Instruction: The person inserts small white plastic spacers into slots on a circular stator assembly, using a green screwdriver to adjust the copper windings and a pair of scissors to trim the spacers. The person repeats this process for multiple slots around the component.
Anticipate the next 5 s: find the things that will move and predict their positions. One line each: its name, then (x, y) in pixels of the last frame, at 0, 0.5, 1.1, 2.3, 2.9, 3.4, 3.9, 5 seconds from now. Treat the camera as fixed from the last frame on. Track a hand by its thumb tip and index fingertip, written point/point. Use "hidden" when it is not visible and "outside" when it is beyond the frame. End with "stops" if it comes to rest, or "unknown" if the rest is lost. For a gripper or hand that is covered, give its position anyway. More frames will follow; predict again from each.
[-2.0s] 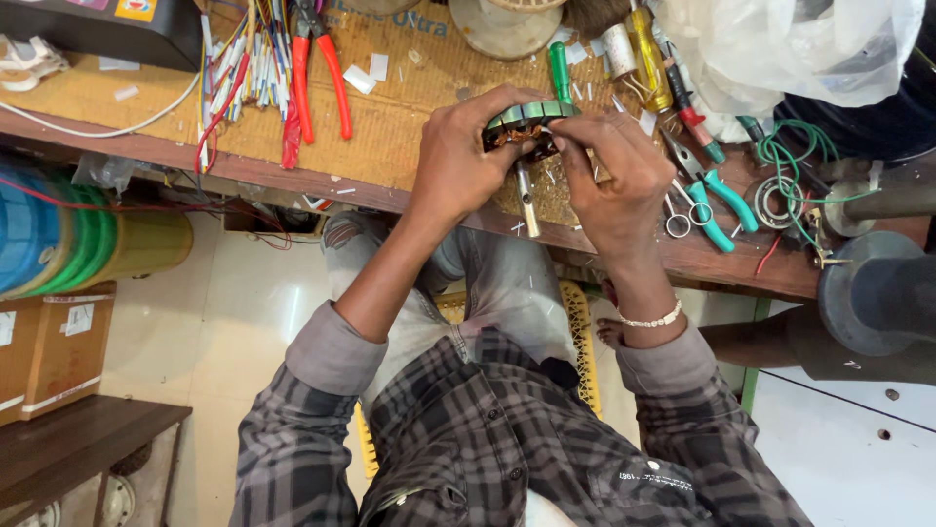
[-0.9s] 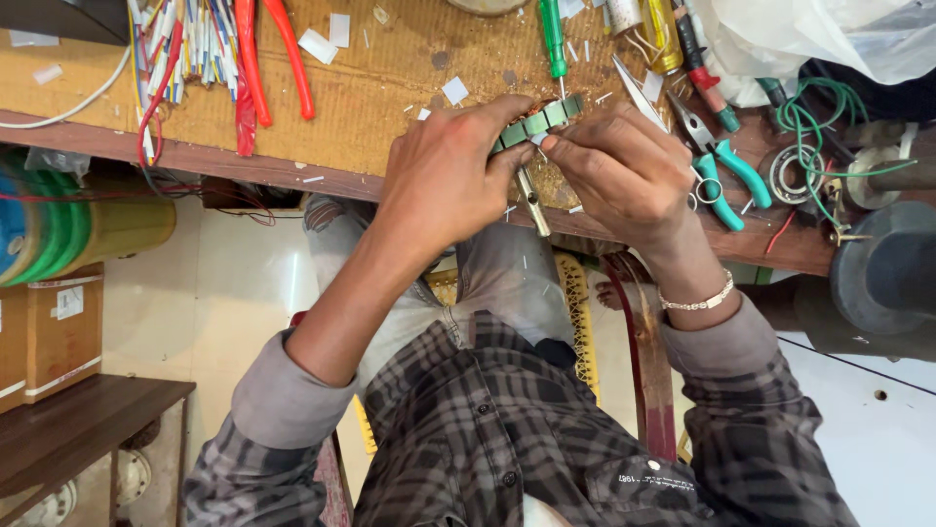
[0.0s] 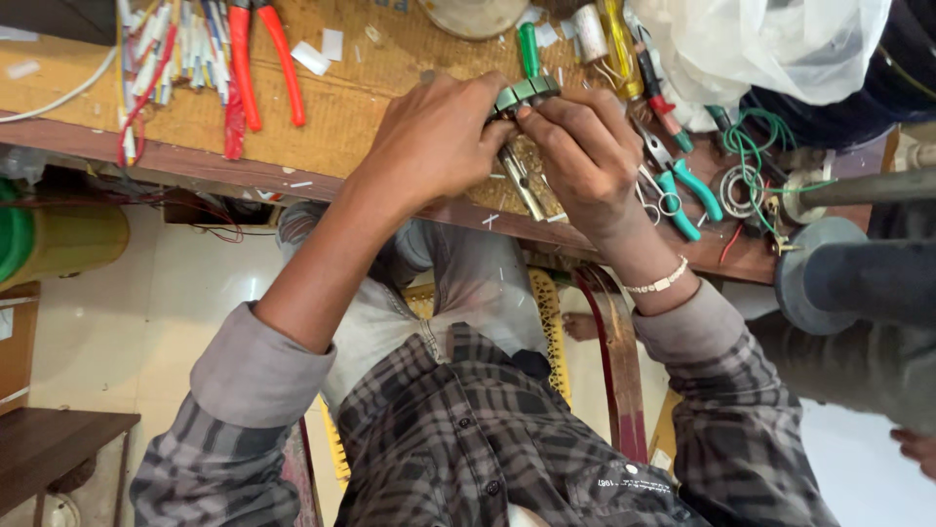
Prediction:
green circular stator with copper windings: (521, 100) (525, 115) (509, 129) (499, 110) stops
green-handled screwdriver: (529, 56) (529, 56) (529, 56) (529, 56) (529, 56) (529, 56) (529, 56) (562, 44)
left hand: (509, 131)/(495, 101) (503, 136)/(521, 91) (514, 162)/(503, 90) (502, 162)/(486, 107) (499, 162)/(488, 109) (493, 163)/(484, 111) (494, 161)/(485, 110) (513, 159)/(502, 116)
right hand: (534, 122)/(527, 111) (519, 124)/(571, 106) (516, 149)/(529, 92) (507, 139)/(520, 97) (513, 136)/(519, 95) (512, 137)/(516, 92) (517, 140)/(518, 95) (565, 71)/outside

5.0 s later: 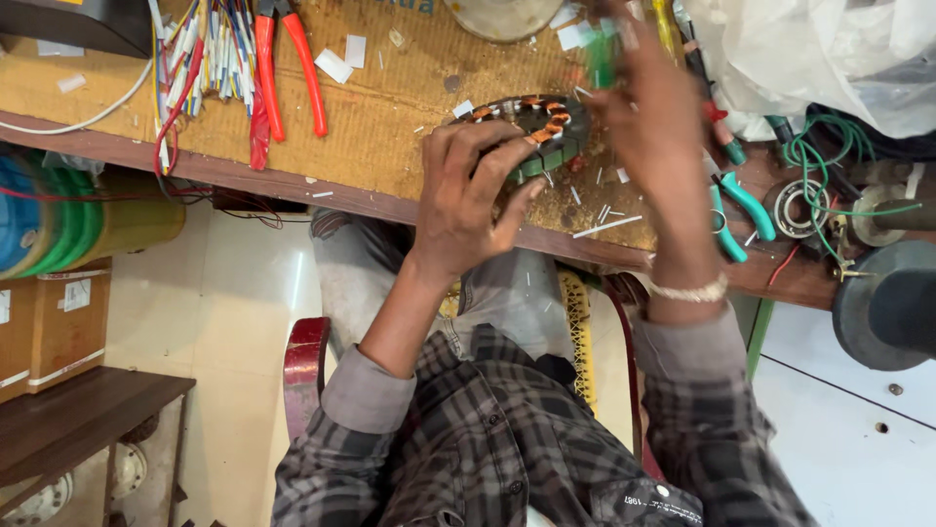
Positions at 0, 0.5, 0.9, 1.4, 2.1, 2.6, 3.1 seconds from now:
green circular stator with copper windings: (524, 135) (510, 134) (507, 136) (503, 130) (535, 147) (539, 156) (543, 151)
green-handled screwdriver: (601, 62) (693, 152) (644, 184) (639, 165) (679, 229) (647, 192) (647, 199)
left hand: (539, 182)/(527, 142) (537, 174)/(519, 139) (537, 170)/(515, 136) (534, 175)/(520, 126) (528, 180)/(542, 132) stops
right hand: (604, 88)/(632, 10) (663, 152)/(806, 126) (635, 178)/(708, 139) (614, 169)/(668, 146) (664, 217)/(711, 213) (628, 194)/(670, 179) (624, 202)/(655, 186)

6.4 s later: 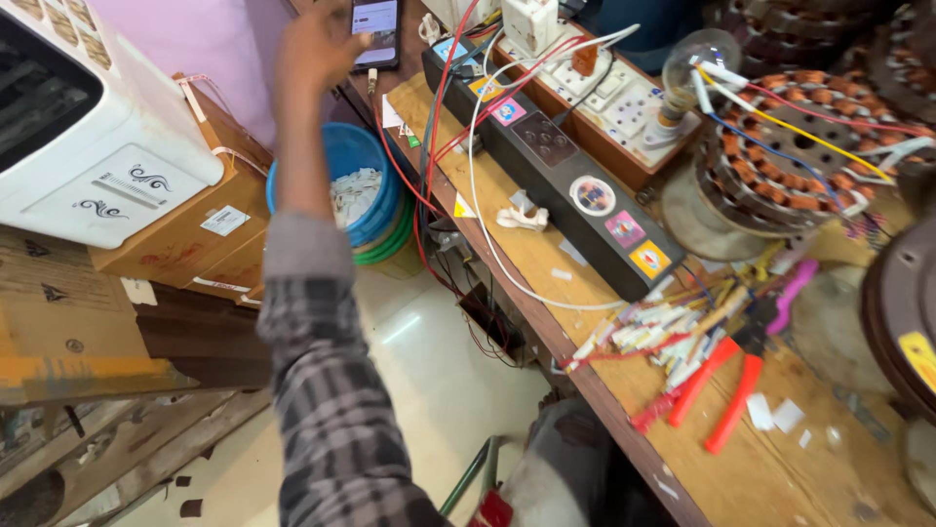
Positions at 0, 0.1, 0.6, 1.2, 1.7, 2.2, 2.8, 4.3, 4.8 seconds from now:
left hand: (375, 36)/(348, 6) (378, 89)/(357, 60) outside/(672, 508) outside outside outside outside outside outside

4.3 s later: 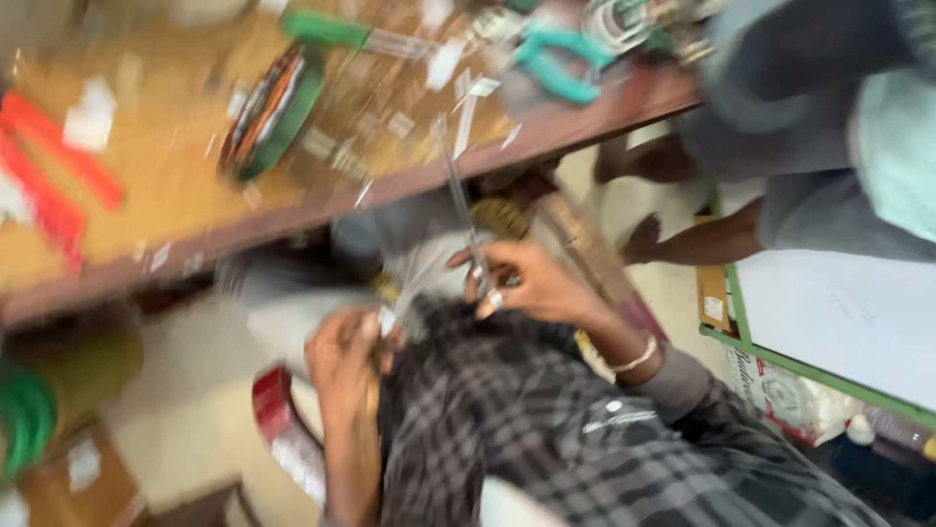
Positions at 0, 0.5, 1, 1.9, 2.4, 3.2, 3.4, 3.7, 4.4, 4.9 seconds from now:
steel scissors: (465, 217) (429, 282) (427, 286) (521, 119) (509, 109) (482, 88) (474, 81) stops
small white plastic spacer: (386, 318) (368, 255) (370, 259) (360, 265) (368, 280) (385, 276) (380, 282) (377, 283) (385, 268) (364, 304)
left hand: (375, 316)/(379, 312) (356, 250)/(362, 241) (357, 255)/(362, 251) (351, 268)/(354, 262) (357, 287)/(365, 280) (380, 285)/(384, 272) (376, 281)/(383, 271) (368, 287)/(374, 277) (377, 287)/(362, 276) (358, 313)/(358, 301)
right hand: (478, 316)/(455, 269) (462, 365)/(431, 324) (460, 367)/(434, 329) (533, 207)/(549, 195) (439, 195)/(431, 172) (394, 282)/(386, 270) (380, 291)/(373, 279) (386, 284)/(383, 267) (393, 263)/(388, 242) (372, 310)/(372, 299)

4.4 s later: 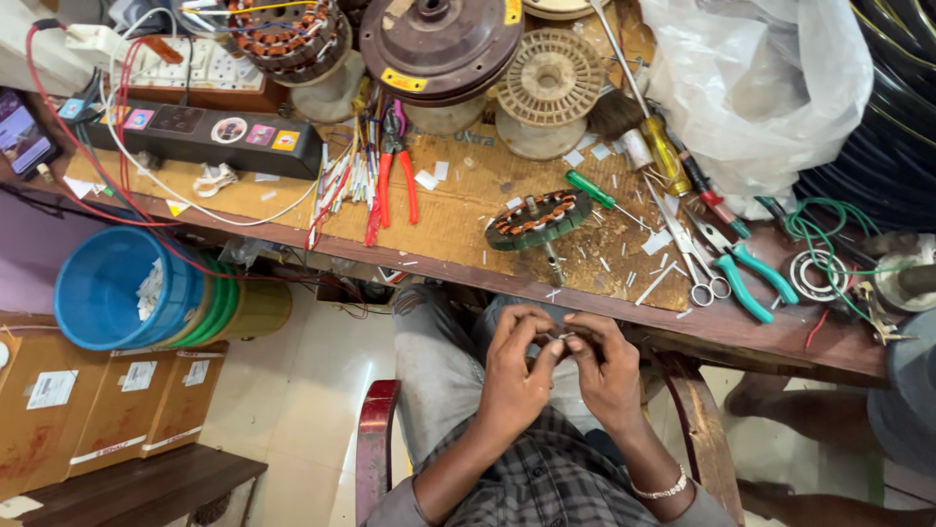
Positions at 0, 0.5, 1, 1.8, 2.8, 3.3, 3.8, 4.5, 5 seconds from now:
small white plastic spacer: (563, 337) (538, 353) (528, 363) (515, 346) (551, 368) (651, 362) (687, 355) (712, 339) (566, 242)
left hand: (555, 345)/(551, 332) (528, 359)/(531, 350) (520, 370)/(523, 367) (510, 349)/(507, 343) (541, 380)/(540, 356) (520, 295)/(507, 231) (512, 256)/(510, 211) (517, 237)/(517, 184) (536, 230)/(537, 191)
right hand: (566, 337)/(570, 321) (543, 360)/(549, 351) (536, 375)/(544, 366) (523, 347)/(525, 334) (560, 368)/(559, 370) (657, 363)/(655, 359) (691, 360)/(690, 358) (713, 339)/(716, 340) (573, 244)/(577, 238)

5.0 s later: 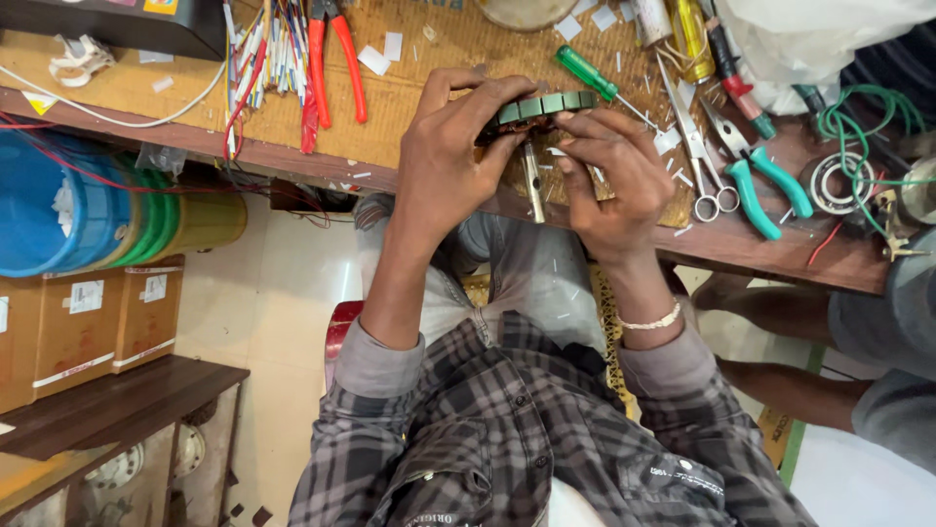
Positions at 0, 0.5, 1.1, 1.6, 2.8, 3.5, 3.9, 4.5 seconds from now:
green circular stator with copper windings: (534, 114) (529, 105) (542, 96) (541, 87) (543, 90) stops
small white plastic spacer: (557, 152) (556, 178) (546, 130) (550, 144) (558, 100) (562, 95) (579, 104) (554, 131)
left hand: (518, 137)/(520, 80) (529, 123)/(526, 35) (534, 117)/(543, 54) (531, 105)/(541, 61) (534, 105)/(550, 58) (532, 107)/(547, 59) stops
right hand: (566, 154)/(571, 147) (562, 166)/(564, 170) (555, 136)/(563, 128) (549, 139)/(564, 134) (575, 96)/(577, 88) (572, 109)/(588, 99) (587, 95)/(597, 84) (556, 126)/(577, 126)

